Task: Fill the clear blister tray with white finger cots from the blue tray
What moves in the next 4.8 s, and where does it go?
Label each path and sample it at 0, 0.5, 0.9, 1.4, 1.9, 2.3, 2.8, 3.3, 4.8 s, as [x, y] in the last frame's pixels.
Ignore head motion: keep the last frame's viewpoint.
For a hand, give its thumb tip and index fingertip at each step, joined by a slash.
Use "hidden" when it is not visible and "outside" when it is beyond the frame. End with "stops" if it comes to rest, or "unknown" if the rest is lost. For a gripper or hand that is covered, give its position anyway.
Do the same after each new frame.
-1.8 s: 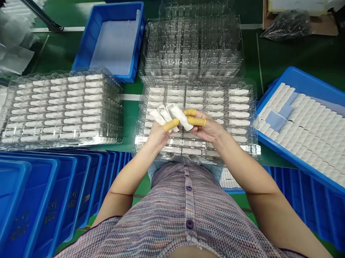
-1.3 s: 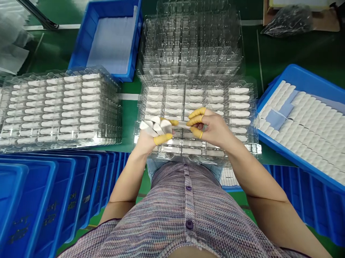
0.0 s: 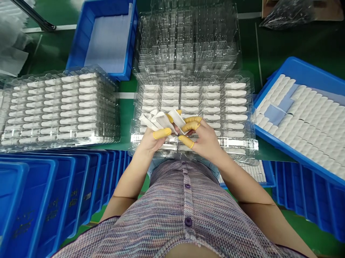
bunch of white finger cots: [156, 122] [160, 120] [164, 120] [182, 122] [174, 122] [180, 114] [181, 113] [194, 115] [188, 123]
white finger cot: [178, 121] [185, 123] [217, 141] hidden hidden hidden hidden hidden hidden
white finger cot: hidden hidden hidden [198, 126] [208, 132] [201, 132] [203, 126] [222, 131] hidden
left hand: [172, 128]/[171, 119] [174, 129]/[173, 121] [179, 125]/[173, 117] [201, 135]/[194, 124] [198, 133]/[186, 123] [205, 120]/[192, 115] [205, 122]/[193, 114] [208, 120]/[198, 115] [206, 123]/[197, 117]
right hand: [180, 135]/[184, 131] [193, 127]/[186, 127] [218, 145]/[219, 139] [214, 147]/[212, 147] [221, 129]/[212, 133] [203, 132]/[196, 135] [216, 132]/[206, 132] [230, 140]/[221, 135] [219, 131]/[214, 129]

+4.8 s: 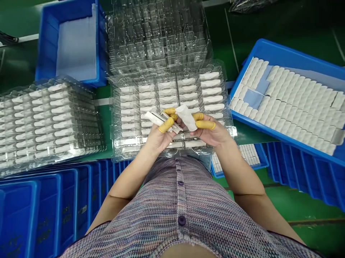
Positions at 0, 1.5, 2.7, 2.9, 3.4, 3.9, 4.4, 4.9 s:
bunch of white finger cots: [161, 120] [164, 114] [172, 119] [164, 118] [176, 124] [172, 119] [169, 114] [174, 115]
left hand: [176, 118]/[172, 113] [184, 118]/[182, 112] [189, 115]/[178, 110] [178, 113]/[169, 108] [188, 129]/[183, 119] [191, 121]/[183, 120] [188, 116]/[179, 112] [190, 119]/[185, 116]
right hand: [191, 124]/[189, 123] [191, 126]/[188, 126] [186, 132]/[189, 125] [188, 124]/[188, 119] [193, 123]/[191, 119] [186, 134]/[184, 129] [183, 138]/[188, 131] [187, 138]/[189, 132]

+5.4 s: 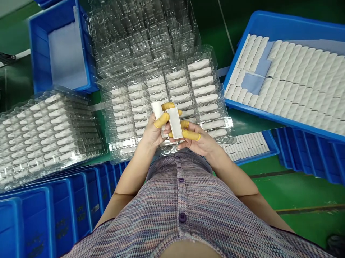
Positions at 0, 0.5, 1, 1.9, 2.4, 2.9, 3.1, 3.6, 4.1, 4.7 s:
bunch of white finger cots: [158, 112] [162, 118] [169, 126] [157, 120] [160, 122] [161, 122] [160, 124] [167, 133] [168, 121] [165, 126]
white finger cot: [175, 123] [213, 118] [209, 116] stops
white finger cot: hidden hidden [173, 115] [171, 122] [171, 120] [196, 110] [215, 106] [210, 107] [201, 109] [201, 109]
left hand: [173, 109]/[170, 113] [161, 99]/[168, 107] [178, 122]/[176, 113] [167, 112]/[165, 109] [168, 114]/[172, 109] [161, 104]/[168, 105] [159, 106]/[168, 108] [155, 108]/[178, 109] [163, 122]/[167, 112] [162, 119]/[168, 107]
right hand: [181, 132]/[177, 130] [221, 121]/[218, 115] [208, 114]/[203, 113] [174, 132]/[179, 130] [181, 126]/[182, 129] [198, 120]/[203, 112] [223, 108]/[217, 105] [197, 115]/[191, 110] [179, 124]/[174, 127] [169, 136]/[173, 128]

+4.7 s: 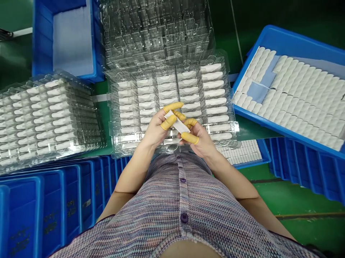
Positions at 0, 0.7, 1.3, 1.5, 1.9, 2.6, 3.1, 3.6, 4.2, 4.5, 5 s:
bunch of white finger cots: [177, 123] [178, 127] [192, 131] [189, 130] hidden hidden hidden hidden hidden hidden hidden
bunch of white finger cots: hidden hidden hidden hidden [254, 85] [246, 86] [243, 84] [260, 77] [259, 78] [255, 75] [272, 65]
left hand: [178, 115]/[182, 105] [186, 115]/[186, 104] [188, 132]/[191, 126] [184, 137]/[187, 133] [184, 135]/[190, 130] [183, 134]/[188, 130] stops
right hand: [182, 133]/[184, 126] [184, 132]/[177, 129] [200, 131]/[197, 133] [195, 131]/[196, 135] [255, 93]/[258, 81] [240, 97]/[243, 85] [235, 93]/[238, 80] [258, 90]/[258, 71] [256, 93]/[256, 69] [253, 88]/[251, 65] [261, 78]/[273, 54]

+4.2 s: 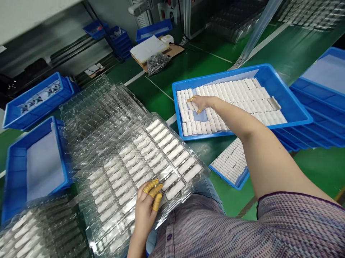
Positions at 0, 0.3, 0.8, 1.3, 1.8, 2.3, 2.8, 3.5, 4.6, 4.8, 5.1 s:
bunch of white finger cots: [194, 105] [190, 104] [194, 95] [188, 95] [186, 97] [183, 96] [127, 194] [106, 210] [118, 209] [122, 203] [114, 205]
left hand: [158, 193]/[161, 185] [158, 193]/[161, 185] [158, 193]/[161, 186] [157, 193]/[161, 186] [158, 193]/[161, 187] [158, 192]/[161, 186] [133, 200]/[143, 175] [116, 199]/[117, 198] [112, 231]/[104, 192] outside/[81, 199] [110, 217]/[117, 188]
right hand: [199, 113]/[188, 101] [195, 112]/[183, 100] [194, 104]/[189, 90] [194, 103]/[185, 92] [190, 104]/[182, 92] [178, 106]/[175, 85] [134, 205]/[94, 203] [102, 223]/[87, 219] [106, 210]/[118, 208] [98, 205]/[111, 203] [96, 200]/[107, 193]

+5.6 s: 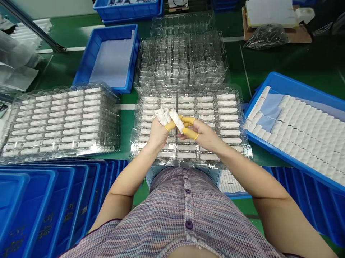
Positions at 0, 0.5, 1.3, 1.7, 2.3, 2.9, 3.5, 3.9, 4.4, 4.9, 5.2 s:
bunch of white finger cots: [163, 116] [164, 119] [159, 119] [165, 118] [177, 123] [176, 122] [178, 124] [179, 128] [178, 127] [180, 131] [178, 127]
white finger cot: [177, 121] [180, 121] [219, 117] hidden hidden hidden hidden hidden hidden hidden hidden
white finger cot: hidden hidden hidden hidden [195, 128] [190, 129] [212, 133] hidden hidden hidden [207, 133]
white finger cot: hidden hidden hidden hidden hidden hidden hidden [192, 130] [190, 127] [200, 127] [213, 125]
left hand: [184, 121]/[173, 117] [182, 117]/[171, 117] [158, 105]/[164, 114] [168, 113]/[172, 114] [194, 127]/[191, 126] [190, 124]/[187, 121] [189, 126]/[181, 117] [196, 132]/[185, 129] [193, 127]/[192, 119] [184, 118]/[187, 117] [180, 116]/[181, 119]
right hand: [180, 131]/[176, 122] [180, 132]/[181, 125] [218, 129]/[224, 123] [217, 144]/[212, 142] [193, 136]/[194, 137] [197, 137]/[193, 137] [220, 136]/[215, 132] [204, 133]/[201, 133] [196, 137]/[196, 137] [206, 137]/[206, 133] [220, 127]/[217, 122]

